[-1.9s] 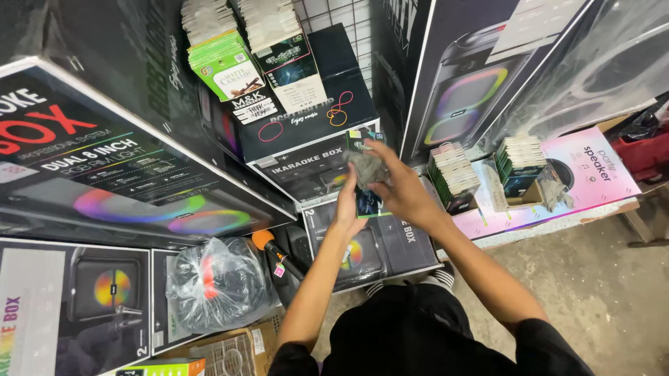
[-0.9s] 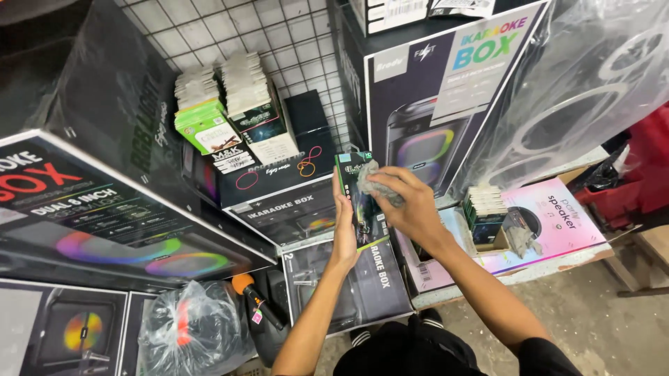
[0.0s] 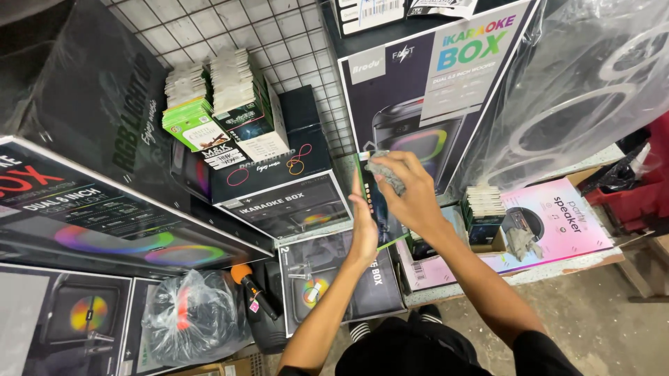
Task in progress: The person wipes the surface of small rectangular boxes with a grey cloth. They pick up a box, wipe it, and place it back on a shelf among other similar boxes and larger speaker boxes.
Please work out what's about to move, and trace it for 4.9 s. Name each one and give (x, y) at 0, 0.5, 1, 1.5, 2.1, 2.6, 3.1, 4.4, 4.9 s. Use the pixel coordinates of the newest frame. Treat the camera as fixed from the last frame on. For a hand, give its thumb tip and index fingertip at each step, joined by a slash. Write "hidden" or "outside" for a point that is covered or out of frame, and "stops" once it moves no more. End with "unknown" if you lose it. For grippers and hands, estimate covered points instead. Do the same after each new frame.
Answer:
grey wiping cloth: (385, 172) (384, 188) (378, 200) (380, 203) (364, 220) (387, 202) (353, 231) (333, 210) (323, 205)
dark green screen protector pack: (379, 204) (377, 199) (361, 191) (356, 191) (351, 188) (345, 189) (339, 196) (332, 221) (315, 229)
left hand: (349, 195)/(358, 166) (348, 193)/(357, 166) (332, 192)/(337, 163) (333, 188)/(330, 162) (327, 188)/(326, 166) (337, 190)/(325, 173) (311, 193)/(352, 193) (300, 211)/(332, 203) (292, 216)/(302, 195)
right hand: (380, 178)/(376, 159) (379, 196)/(374, 176) (378, 210)/(368, 191) (379, 211)/(372, 194) (363, 230)/(354, 215) (377, 215)/(375, 197) (350, 241)/(344, 221) (332, 219)/(324, 205) (331, 214)/(320, 200)

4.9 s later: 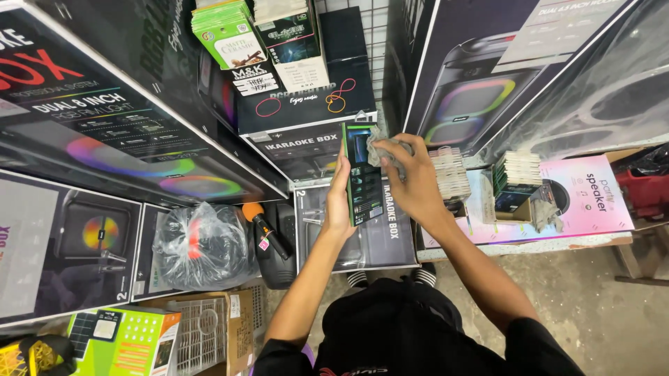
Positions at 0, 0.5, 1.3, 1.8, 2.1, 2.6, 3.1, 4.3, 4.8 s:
grey wiping cloth: (378, 149) (358, 171) (391, 174) (470, 164) (495, 172) (519, 180) (500, 187) (409, 156) (390, 132)
dark green screen protector pack: (363, 174) (342, 176) (384, 179) (448, 189) (471, 180) (484, 184) (471, 194) hidden hidden
pink rubber band: (344, 89) (344, 89) (344, 89) (344, 89) (344, 89) (344, 89) (344, 89) (344, 89) (331, 97)
left hand: (343, 156)/(351, 134) (320, 160)/(332, 140) (365, 163)/(377, 147) (442, 173)/(443, 151) (471, 178)/(451, 152) (464, 188)/(449, 182) (460, 197)/(445, 192) (366, 161)/(360, 155) (317, 106)/(314, 89)
right hand: (385, 161)/(377, 143) (360, 187)/(351, 172) (391, 182)/(392, 166) (460, 168)/(470, 153) (489, 176)/(486, 160) (506, 179)/(511, 165) (492, 188)/(494, 178) (396, 155)/(393, 146) (334, 90)/(334, 90)

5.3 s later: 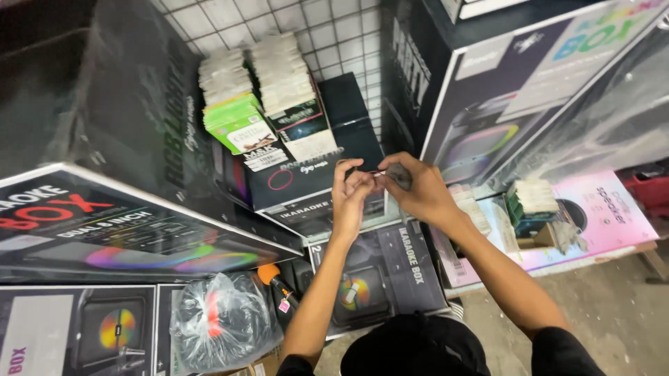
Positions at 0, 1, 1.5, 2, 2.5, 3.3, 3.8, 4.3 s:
grey wiping cloth: (398, 175) hidden hidden (517, 235) (527, 247) (529, 249) hidden hidden
dark display box of screen protectors: (467, 211) (467, 211) (480, 224) (477, 224) (484, 223) (488, 229) (489, 229) (482, 227)
left hand: (370, 185)/(361, 161) (474, 252)/(472, 221) (468, 220)/(452, 191) (476, 226)/(456, 207) (486, 247)/(459, 208) (457, 244)/(439, 226) (490, 237)/(464, 222) (493, 226)/(461, 224)
right hand: (385, 179)/(386, 166) (500, 247)/(488, 221) (504, 203)/(492, 186) (488, 216)/(487, 204) (522, 242)/(494, 203) (515, 233)/(511, 218) (506, 246)/(508, 220) (508, 237)/(503, 229)

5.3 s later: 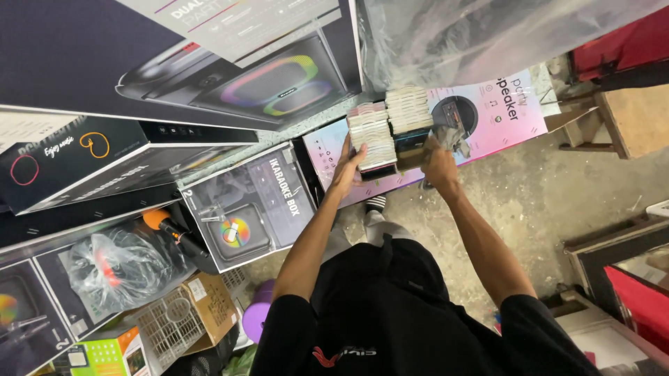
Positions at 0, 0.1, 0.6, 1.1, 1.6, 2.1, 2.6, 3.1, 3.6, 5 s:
grey wiping cloth: (428, 182) (432, 178) (379, 169) (295, 155) (81, 179) hidden hidden hidden hidden hidden
dark display box of screen protectors: (372, 140) (380, 139) (391, 135) (384, 131) stops
brown cardboard box of screen protectors: (411, 123) (419, 123) (431, 120) (417, 117) stops
white display box of screen protectors: outside outside outside outside outside outside outside outside outside (178, 234)
left hand: (366, 146)/(349, 131) (374, 145)/(355, 131) (385, 143)/(367, 129) (288, 155)/(293, 146) (58, 186)/(59, 170) outside outside outside outside (154, 234)/(159, 218)
right hand: (428, 156)/(430, 137) (434, 154)/(435, 135) (453, 138)/(458, 126) (296, 167)/(299, 141) (96, 183)/(60, 175) outside outside outside (76, 307)/outside (196, 270)/(201, 211)

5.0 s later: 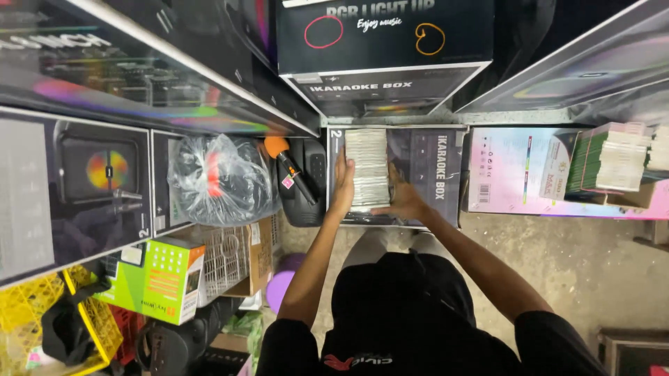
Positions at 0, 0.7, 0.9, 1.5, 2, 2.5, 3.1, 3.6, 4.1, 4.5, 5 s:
grey wiping cloth: hidden (388, 174) (385, 172) (361, 162) (391, 107) (429, 48) hidden hidden hidden hidden hidden
white display box of screen protectors: (367, 170) (360, 168) (357, 173) (362, 184) (359, 175) (359, 175) (360, 174) (362, 174) (362, 179) (364, 182) (360, 186)
pink rubber band: hidden hidden hidden hidden (358, 104) (359, 27) stops
left hand: (350, 160)/(343, 147) (351, 159)/(337, 140) (355, 160)/(341, 136) (344, 177)/(352, 143) (339, 116)/(343, 106) (343, 72)/(344, 46) (359, 169)/(339, 148) (356, 169)/(336, 152) (359, 177)/(339, 155) (358, 173)/(337, 157) (349, 169)/(335, 154)
right hand: (370, 214)/(391, 157) (383, 149)/(384, 148) (380, 147)/(379, 152) (352, 169)/(351, 160) (378, 93)/(381, 88) (400, 45)/(403, 29) (363, 176)/(367, 127) (366, 175)/(368, 129) (361, 175)/(365, 130) (369, 178)/(362, 140) (369, 177)/(354, 133)

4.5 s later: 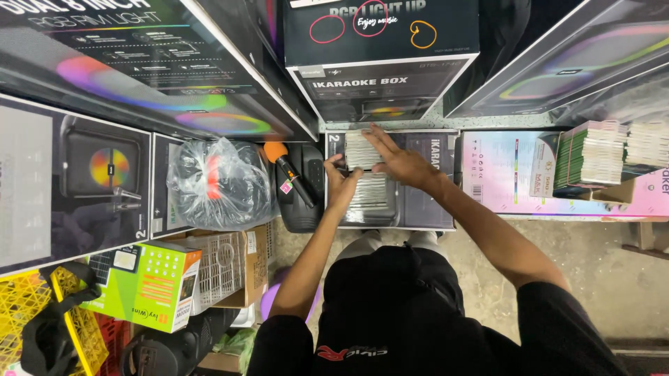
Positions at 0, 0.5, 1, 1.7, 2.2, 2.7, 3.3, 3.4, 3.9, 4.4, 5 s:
grey wiping cloth: hidden hidden hidden hidden (398, 152) (413, 152) (414, 130) (403, 126) hidden hidden hidden
white display box of screen protectors: (367, 175) (362, 182) (364, 186) (367, 186) (384, 191) (391, 192) (385, 185) stops
stack of screen protector packs: (362, 149) (355, 147) (358, 147) (361, 145) (380, 151) (391, 149) (384, 125) (372, 120) (336, 136) (351, 135) (354, 131)
left hand: (360, 170)/(339, 155) (351, 166)/(336, 153) (355, 170)/(339, 152) (357, 170)/(333, 155) (375, 172)/(360, 155) (380, 171)/(356, 151) (377, 170)/(340, 134) (366, 165)/(321, 128) (351, 167)/(317, 130) (361, 171)/(333, 129) (361, 167)/(334, 126)
right hand: (372, 171)/(364, 133) (373, 170)/(357, 126) (374, 170)/(362, 120) (376, 167)/(369, 119) (391, 173)/(388, 127) (404, 173)/(404, 126) (397, 157)/(398, 94) (387, 154)/(387, 88) (348, 156)/(344, 121) (362, 164)/(367, 105) (361, 157)/(381, 103)

